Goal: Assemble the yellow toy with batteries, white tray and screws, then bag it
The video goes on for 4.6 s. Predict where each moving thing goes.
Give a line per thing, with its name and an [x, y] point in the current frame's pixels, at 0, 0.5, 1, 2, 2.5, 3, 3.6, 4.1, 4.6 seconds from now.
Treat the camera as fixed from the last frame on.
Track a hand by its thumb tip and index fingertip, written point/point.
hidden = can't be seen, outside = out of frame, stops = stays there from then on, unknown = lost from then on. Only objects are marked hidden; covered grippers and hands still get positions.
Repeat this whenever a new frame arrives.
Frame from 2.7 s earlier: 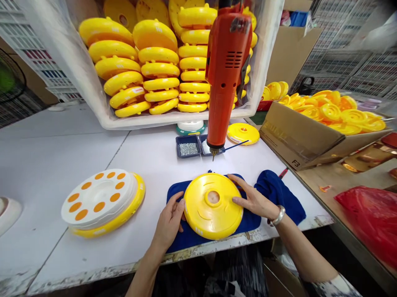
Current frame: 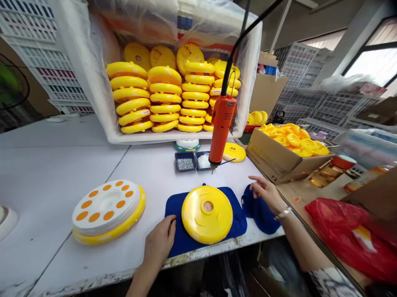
thin blue brush: [228, 161] hidden hidden [226, 191] [233, 192] [231, 191] [226, 211] [241, 212] [255, 209]

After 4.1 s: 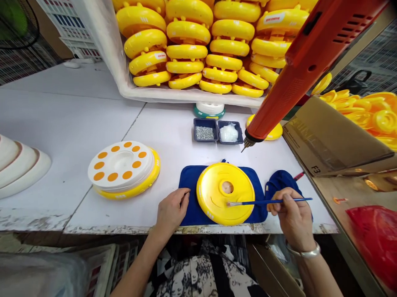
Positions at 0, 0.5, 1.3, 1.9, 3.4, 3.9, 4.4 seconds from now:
thin blue brush: [268, 201] [287, 202] [283, 201] [271, 204] hidden hidden [274, 144]
left hand: [186, 194]/[190, 191] [187, 194]/[190, 191] [187, 194]/[190, 190] [186, 194]/[190, 191] outside unknown
right hand: [281, 193]/[278, 201] [299, 196]/[294, 203] [299, 198]/[295, 204] [285, 198]/[281, 205] unknown

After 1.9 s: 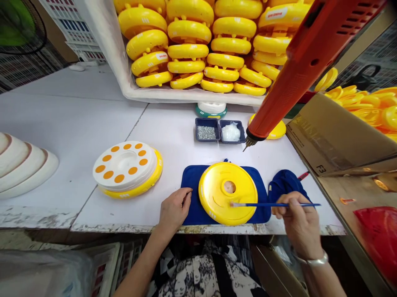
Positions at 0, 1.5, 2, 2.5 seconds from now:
thin blue brush: [274, 205] hidden hidden [277, 144]
round white plastic tray: hidden hidden outside [65, 178]
left hand: [188, 195]/[192, 191] outside outside outside

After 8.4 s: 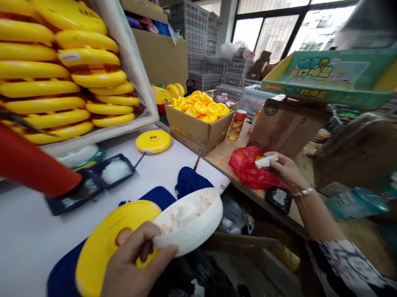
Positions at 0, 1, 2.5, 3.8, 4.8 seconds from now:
round white plastic tray: [188, 219] [184, 205] [190, 215] stops
small white tissue: [265, 162] [214, 205] [216, 220] [222, 201] [214, 217]
left hand: [173, 243]/[158, 248] [182, 220]/[168, 231] [194, 237]/[184, 245] [192, 236]/[181, 245] [191, 235]/[181, 242]
right hand: [266, 160]/[264, 156] [210, 203]/[210, 197] [213, 213]/[212, 213] [216, 204]/[215, 204] [213, 212]/[212, 212]

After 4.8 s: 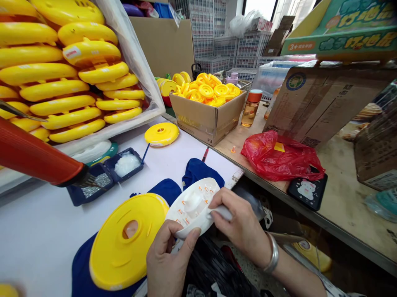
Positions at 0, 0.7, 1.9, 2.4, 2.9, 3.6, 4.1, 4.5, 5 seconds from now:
round white plastic tray: [194, 207] [193, 209] [192, 209] [192, 209] [190, 210] [192, 213] stops
small white tissue: [221, 213] [221, 214] [223, 204] [223, 197] [221, 202] [228, 207] [221, 210] [224, 196] [224, 197]
left hand: [195, 231]/[185, 238] [197, 232]/[187, 240] [192, 234]/[183, 242] [192, 233]/[181, 244] [189, 236]/[179, 245] [188, 237]/[178, 243] [189, 240]/[178, 249] stops

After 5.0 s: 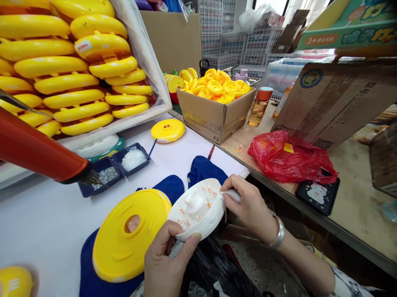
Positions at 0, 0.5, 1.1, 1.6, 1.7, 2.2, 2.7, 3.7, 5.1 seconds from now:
round white plastic tray: [197, 209] [197, 209] [195, 210] [197, 212] [195, 210] [197, 212] [196, 211] [195, 213] [231, 251]
small white tissue: [231, 195] [232, 194] [222, 219] [230, 200] [217, 220] [231, 188] [231, 190] [212, 187] [234, 191]
left hand: [193, 236]/[182, 244] [195, 235]/[184, 244] [197, 234]/[187, 244] [195, 236]/[185, 243] [194, 236]/[184, 244] [188, 236]/[178, 242] [187, 233]/[176, 240] [189, 237]/[178, 244] [236, 289]/outside
right hand: [226, 203]/[223, 203] [226, 203]/[224, 203] [220, 214]/[216, 215] [222, 205]/[219, 206] [220, 210]/[216, 212] [233, 182]/[233, 182] [234, 185]/[234, 186] [213, 185]/[214, 184] [233, 188]/[234, 189]

